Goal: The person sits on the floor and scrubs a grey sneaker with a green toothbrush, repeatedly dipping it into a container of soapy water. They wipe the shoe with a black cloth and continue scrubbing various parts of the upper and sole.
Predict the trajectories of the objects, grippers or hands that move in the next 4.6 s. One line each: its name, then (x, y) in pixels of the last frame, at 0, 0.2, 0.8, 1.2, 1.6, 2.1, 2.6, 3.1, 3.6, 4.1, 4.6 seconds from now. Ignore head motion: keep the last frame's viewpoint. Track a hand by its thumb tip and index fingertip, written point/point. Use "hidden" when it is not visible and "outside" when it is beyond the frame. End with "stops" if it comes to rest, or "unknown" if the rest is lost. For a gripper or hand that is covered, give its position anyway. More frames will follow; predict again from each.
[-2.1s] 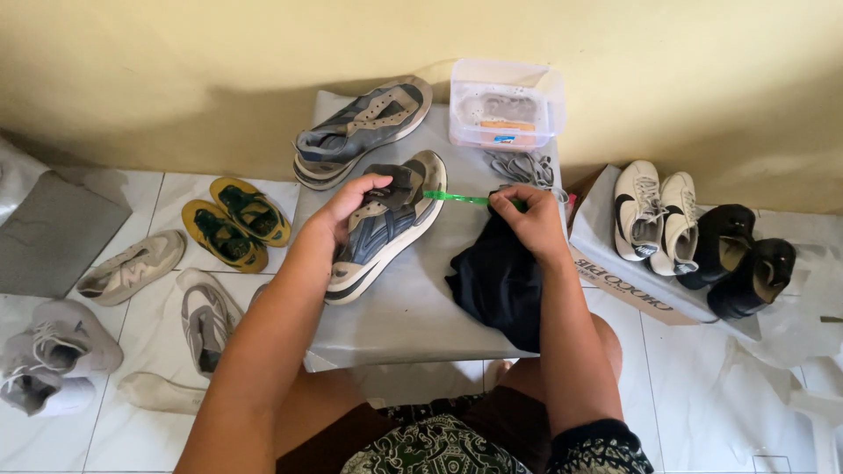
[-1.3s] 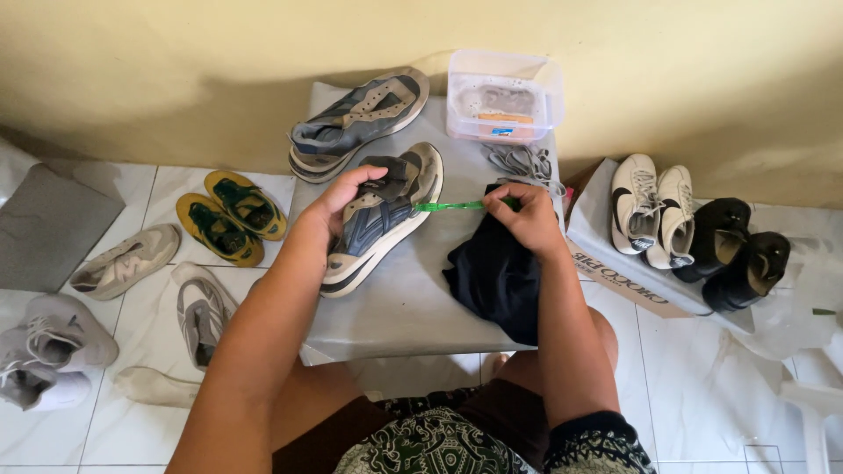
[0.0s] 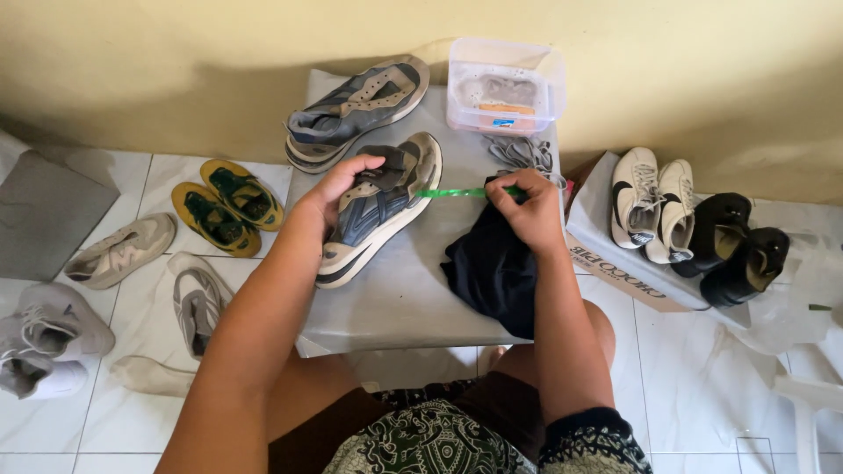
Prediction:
green toothbrush: (469, 192) (462, 201) (474, 180) (462, 201) (475, 172) (465, 189) (491, 153) (546, 86) (553, 73) (579, 98) (571, 94)
left hand: (376, 159)/(386, 173) (376, 159)/(387, 175) (375, 159)/(386, 172) (377, 159)/(388, 173) (379, 160)/(389, 173) (383, 161)/(391, 175) (384, 160)/(393, 174) (392, 171)/(402, 180) (389, 164)/(403, 174) (386, 166)/(398, 170) (384, 164)/(394, 166)
right hand: (489, 192)/(492, 189) (482, 196)/(485, 191) (493, 187)/(495, 183) (482, 197)/(482, 194) (498, 178)/(498, 179) (486, 188)/(486, 189) (520, 164)/(514, 160) (563, 96)/(547, 88) (578, 69)/(567, 66) (616, 109)/(592, 99) (609, 119)/(588, 99)

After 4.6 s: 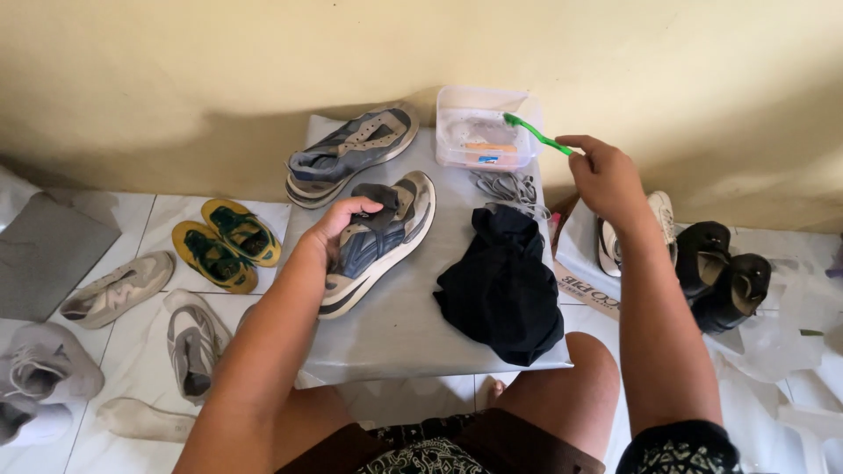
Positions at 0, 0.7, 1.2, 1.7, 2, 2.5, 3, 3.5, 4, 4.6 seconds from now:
green toothbrush: (544, 140) (442, 236) (446, 230) (452, 223) (444, 235) (443, 240) (446, 233) (443, 238) (447, 232) (454, 218)
right hand: (579, 162)/(560, 144) (470, 241)/(457, 228) (472, 238)/(464, 227) (478, 235)/(469, 224) (469, 243)/(462, 233) (469, 244)/(461, 234) (470, 242)/(462, 234) (466, 243)/(459, 233) (468, 242)/(462, 233) (477, 231)/(468, 221)

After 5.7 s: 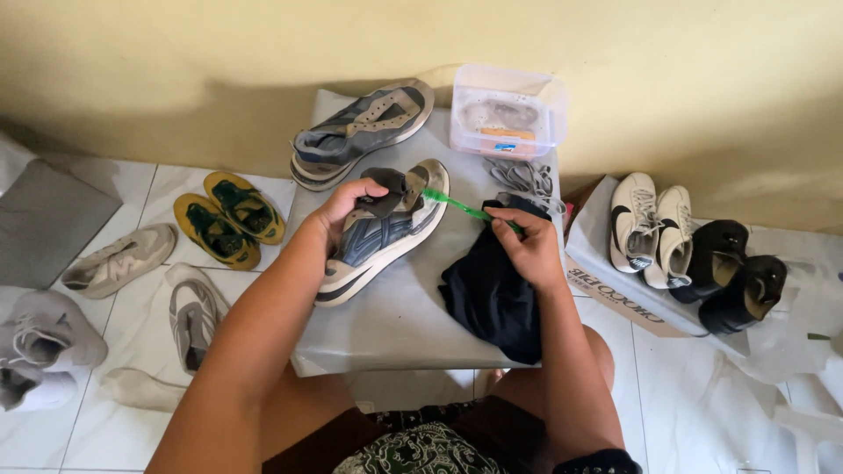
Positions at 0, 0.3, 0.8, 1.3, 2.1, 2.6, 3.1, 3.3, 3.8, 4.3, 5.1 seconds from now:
green toothbrush: (472, 211) (475, 204) (473, 208) (480, 201) (475, 208) (473, 198) (474, 205) (464, 224) (461, 234) (466, 224) (462, 220)
left hand: (378, 191)/(389, 191) (378, 183)/(391, 186) (375, 168)/(391, 179) stops
right hand: (494, 222)/(485, 211) (500, 219)/(492, 206) (495, 222)/(488, 211) (500, 216)/(495, 205) (500, 222)/(493, 212) (495, 215)/(491, 205) (496, 218)/(488, 209) (488, 231)/(480, 221) (484, 236)/(478, 225) (490, 231)/(484, 217) (485, 229)/(478, 218)

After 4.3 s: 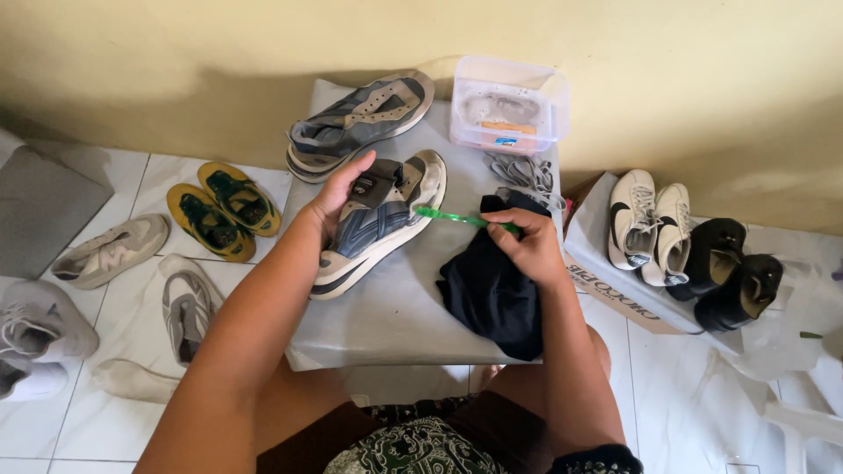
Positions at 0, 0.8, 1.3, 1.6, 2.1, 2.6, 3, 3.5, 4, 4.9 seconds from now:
green toothbrush: (466, 220) (462, 217) (466, 208) (468, 208) (478, 194) (476, 194) (462, 213) (469, 204) (472, 199) (461, 224)
right hand: (490, 227)/(484, 214) (485, 225)/(479, 215) (487, 220)/(481, 211) (490, 220)/(484, 210) (502, 213)/(494, 202) (499, 211)/(491, 202) (486, 223)/(478, 212) (489, 217)/(481, 207) (494, 216)/(487, 207) (481, 231)/(476, 220)

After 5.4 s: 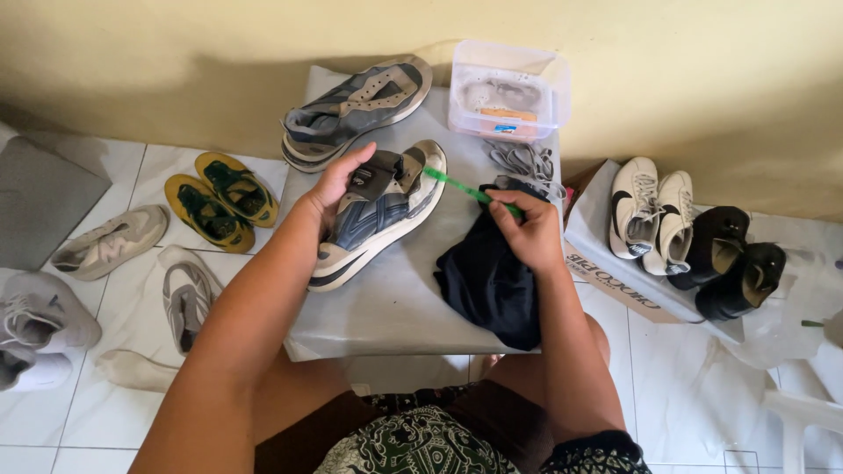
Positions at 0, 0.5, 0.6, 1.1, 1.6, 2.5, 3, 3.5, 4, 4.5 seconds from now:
green toothbrush: (472, 191) (472, 192) (463, 207) (463, 203) (465, 200) (477, 185) (568, 107) (567, 108) (575, 99) (575, 99)
black cloth: (489, 279) (489, 279) (489, 279) (489, 279) (489, 279) (489, 279) (489, 279) (489, 279) (489, 279) (503, 261)
left hand: (370, 147)/(380, 159) (367, 148)/(380, 161) (367, 147)/(381, 162) (368, 148)/(381, 163) (369, 150)/(382, 161) (369, 149)/(382, 161) (385, 153)/(392, 171) stops
right hand: (494, 206)/(488, 198) (498, 206)/(490, 199) (487, 216)/(482, 208) (487, 215)/(482, 207) (489, 212)/(481, 202) (497, 201)/(490, 191) (569, 163)/(577, 130) (564, 131)/(558, 122) (520, 209)/(528, 179) (481, 241)/(491, 211)

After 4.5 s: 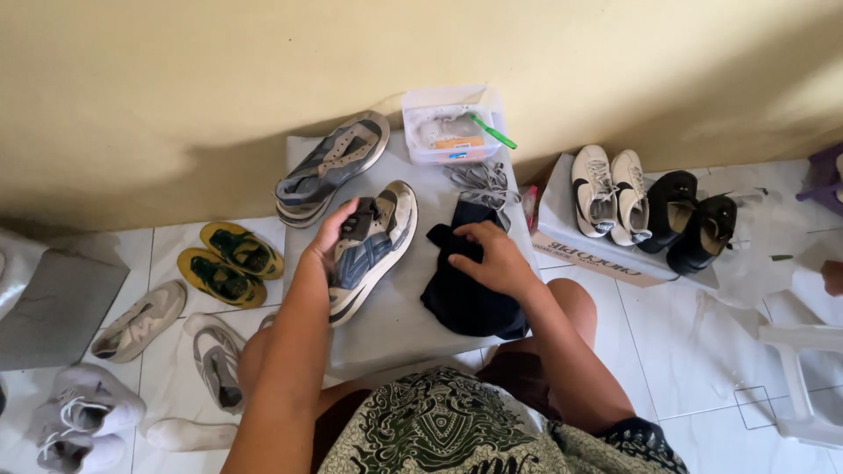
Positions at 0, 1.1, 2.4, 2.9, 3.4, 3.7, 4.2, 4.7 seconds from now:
right hand: (453, 262)/(457, 234) (479, 212)/(482, 204) (424, 271)/(405, 263) (417, 229)/(402, 212) (423, 269)/(407, 261) (452, 201)/(438, 186) (419, 276)/(407, 269) (403, 241)/(392, 231)

